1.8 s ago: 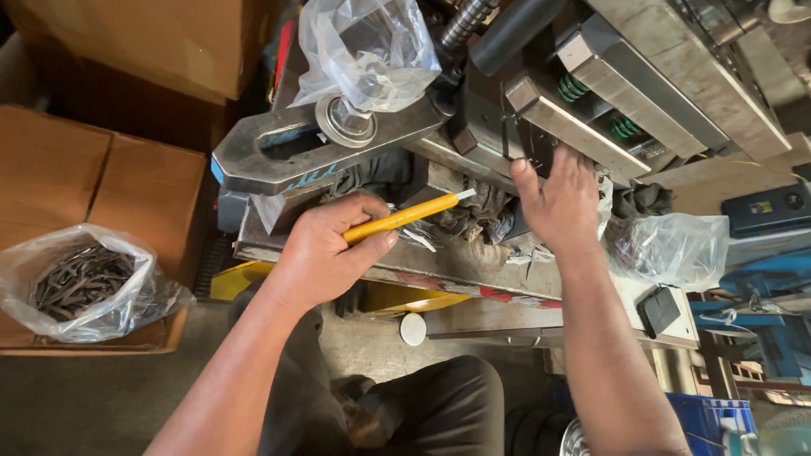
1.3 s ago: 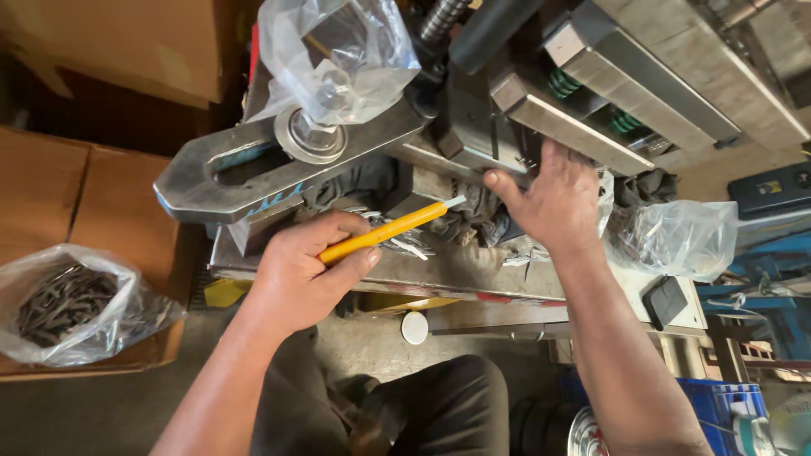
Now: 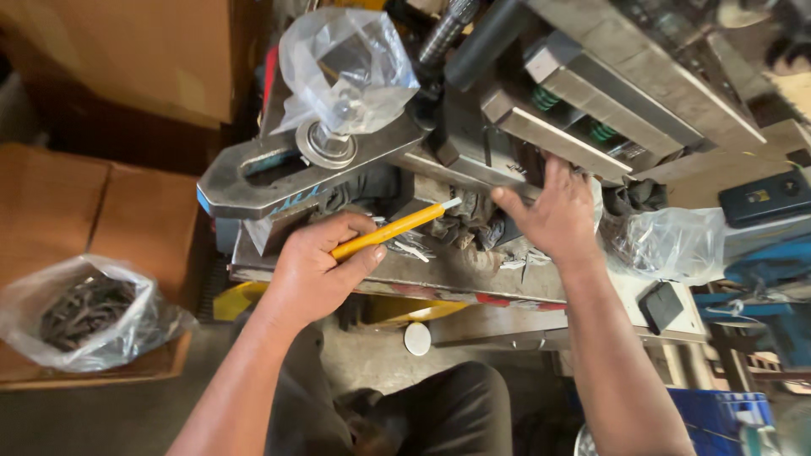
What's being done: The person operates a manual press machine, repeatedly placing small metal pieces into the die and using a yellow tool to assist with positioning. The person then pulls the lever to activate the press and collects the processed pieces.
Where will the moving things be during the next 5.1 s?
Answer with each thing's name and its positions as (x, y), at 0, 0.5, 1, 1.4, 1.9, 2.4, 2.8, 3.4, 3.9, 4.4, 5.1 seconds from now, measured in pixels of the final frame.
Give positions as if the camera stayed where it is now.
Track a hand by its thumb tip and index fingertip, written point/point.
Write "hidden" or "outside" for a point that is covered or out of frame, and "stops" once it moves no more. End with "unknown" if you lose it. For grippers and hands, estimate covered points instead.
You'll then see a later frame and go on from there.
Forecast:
yellow-handled tool with flat metal tip: (394, 229) (398, 218) (467, 153) (450, 157) (402, 207) (395, 210) (469, 159) (480, 159) (475, 159) (435, 160) (380, 222)
small thin metal strip: hidden hidden hidden hidden (478, 172) hidden hidden hidden hidden hidden (499, 165)
left hand: (380, 253)/(375, 239) (382, 241)/(379, 227) (449, 164)/(443, 155) (431, 184)/(427, 178) (370, 243)/(368, 237) (363, 246)/(358, 244) (451, 168)/(447, 166) (467, 165)/(462, 167) (457, 169)/(454, 166) (406, 191)/(403, 188) (354, 246)/(350, 236)
right hand: (494, 194)/(554, 143) (499, 210)/(549, 152) (474, 186)/(506, 119) (470, 185)/(493, 143) (489, 184)/(501, 174) (476, 173)/(496, 142) (475, 193)/(503, 137) (475, 193)/(512, 134) (471, 192)/(512, 132) (467, 196)/(483, 146) (506, 179)/(510, 173)

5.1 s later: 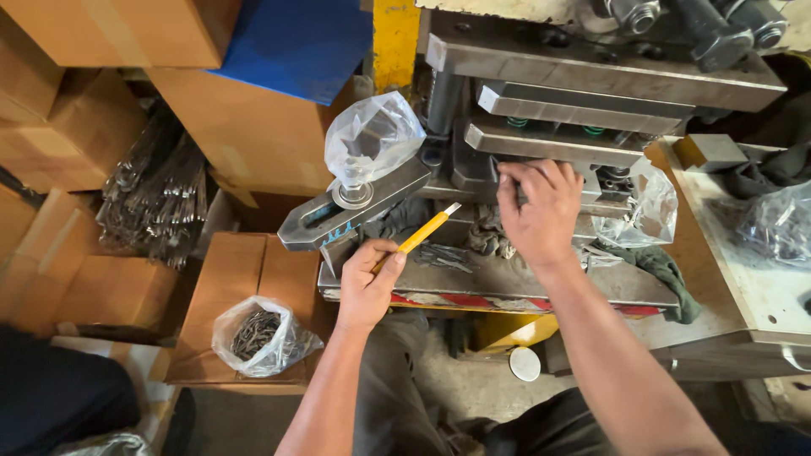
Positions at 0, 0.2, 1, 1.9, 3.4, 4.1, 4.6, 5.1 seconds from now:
right hand: (505, 177)/(504, 172) (506, 173)/(511, 169) (471, 189)/(492, 124) (500, 271)/(501, 262) (499, 188)/(515, 150) (477, 177)/(505, 129) (487, 188)/(512, 122) (479, 187)/(515, 125)

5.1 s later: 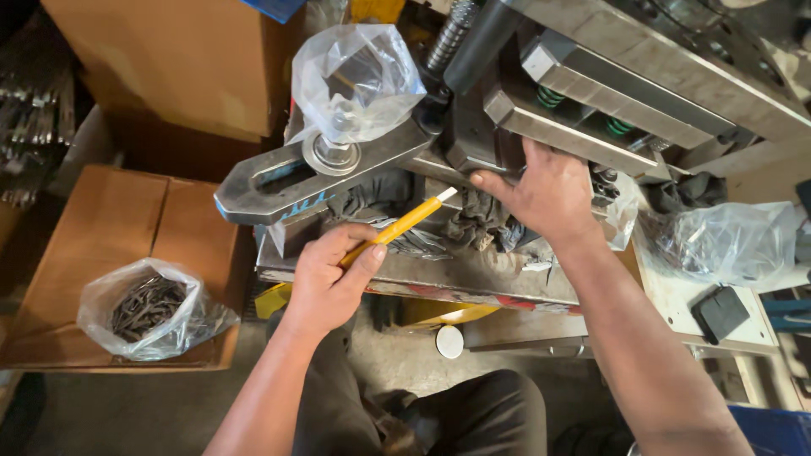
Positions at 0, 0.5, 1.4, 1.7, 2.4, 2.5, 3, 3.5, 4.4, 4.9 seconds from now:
yellow-handled tool with flat metal tip: (400, 225) (402, 221) (410, 233) (407, 231) (416, 202) (437, 173) (471, 143) (455, 157) (483, 162) (482, 156)
left hand: (381, 253)/(376, 244) (382, 242)/(380, 235) (384, 252)/(379, 242) (382, 250)/(379, 243) (380, 230)/(379, 225) (401, 197)/(402, 194) (453, 146)/(448, 142) (429, 176)/(426, 175) (458, 170)/(453, 168) (458, 163)/(454, 161)
right hand: (474, 182)/(520, 118) (484, 233)/(511, 193) (506, 282)/(509, 283) (509, 283)/(511, 283) (519, 297)/(520, 294) (517, 296)/(521, 292) (517, 298)/(517, 293) (514, 297)/(516, 292) (512, 299)/(515, 293) (506, 296)/(511, 290)

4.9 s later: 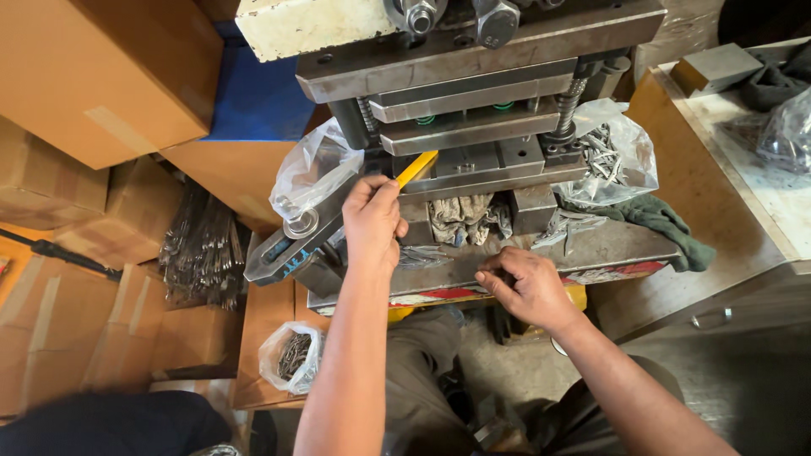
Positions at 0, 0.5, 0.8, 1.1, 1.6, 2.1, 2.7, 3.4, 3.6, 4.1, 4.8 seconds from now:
yellow-handled tool with flat metal tip: (413, 170) (385, 195) (374, 245) (382, 251) stops
left hand: (394, 183)/(391, 183) (365, 219)/(362, 221) (355, 267)/(350, 265) (367, 273)/(364, 270) stops
right hand: (479, 278)/(489, 272) (478, 277)/(486, 271) (441, 247)/(444, 216) (379, 197)/(388, 150) (292, 177)/(274, 165) (408, 203)/(418, 150) (410, 195)/(433, 138) (410, 196)/(425, 134) (411, 195)/(432, 135) (408, 208)/(416, 153) (414, 185)/(413, 177)

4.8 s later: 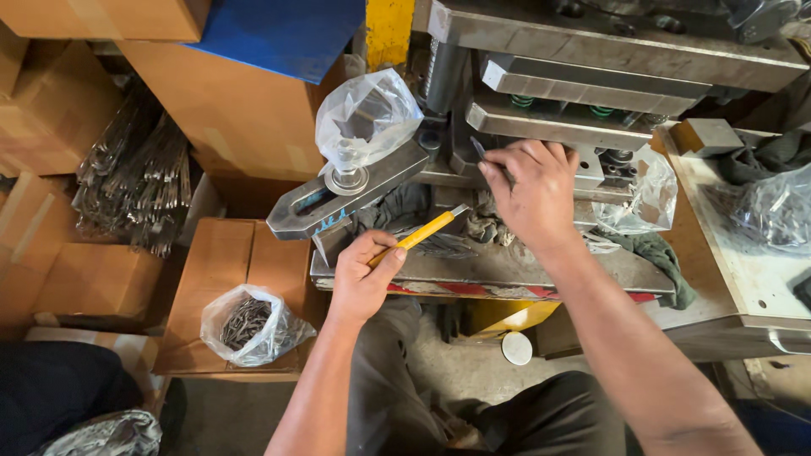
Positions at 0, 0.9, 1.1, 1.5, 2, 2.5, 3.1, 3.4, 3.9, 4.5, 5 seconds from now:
yellow-handled tool with flat metal tip: (421, 234) (417, 235) (420, 236) (422, 231) (422, 232) (415, 226) (410, 211) (418, 223) stops
small thin metal strip: hidden hidden hidden hidden hidden (479, 236) (496, 236) (514, 236) (506, 244) (496, 254) hidden
left hand: (401, 253)/(396, 250) (398, 255)/(394, 251) (400, 253)/(396, 248) (398, 250)/(394, 244) (401, 251)/(396, 244) (389, 247)/(384, 242) (383, 233)/(378, 226) (394, 245)/(387, 239) (397, 241)/(390, 236) stops
right hand: (483, 169)/(488, 161) (476, 178)/(503, 115) (474, 174)/(506, 116) (500, 195)/(509, 179) (464, 248)/(470, 240) (491, 244)/(498, 241) (507, 237)/(507, 231) (511, 248)/(511, 219) (501, 263)/(511, 235) (507, 269)/(509, 258) (483, 161)/(506, 120)

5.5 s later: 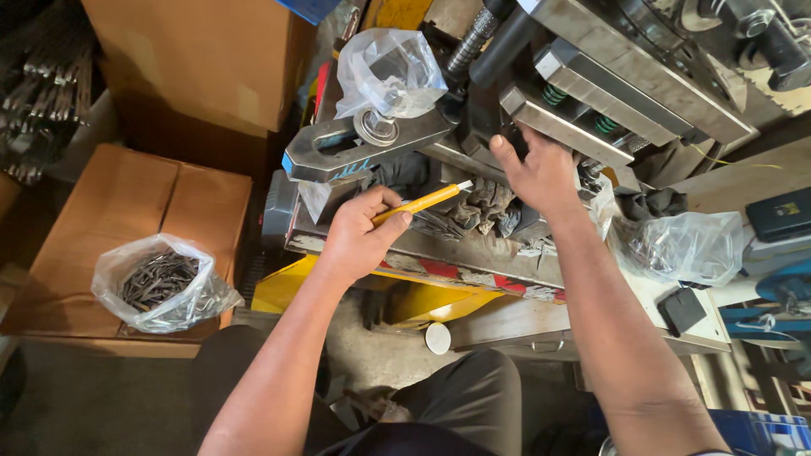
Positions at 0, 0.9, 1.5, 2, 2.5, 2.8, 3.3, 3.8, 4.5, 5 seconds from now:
yellow-handled tool with flat metal tip: (422, 203) (420, 204) (422, 203) (419, 205) (430, 205) (455, 205) (545, 164) (529, 169) (523, 153) (524, 173)
left hand: (409, 218)/(403, 216) (407, 219)/(401, 217) (406, 219)/(401, 218) (400, 220)/(395, 217) (405, 216)/(400, 212) (428, 217)/(424, 212) (533, 172)/(530, 169) (506, 184)/(505, 181) (516, 154)/(511, 150) (503, 184)/(501, 180)
right hand: (495, 143)/(518, 117) (495, 164)/(527, 118) (488, 169)/(534, 124) (485, 179)/(527, 113) (514, 262)/(515, 250) (513, 256)/(510, 258) (522, 268)/(521, 265) (530, 267)/(530, 260) (546, 199)/(580, 159) (564, 204)/(590, 176)

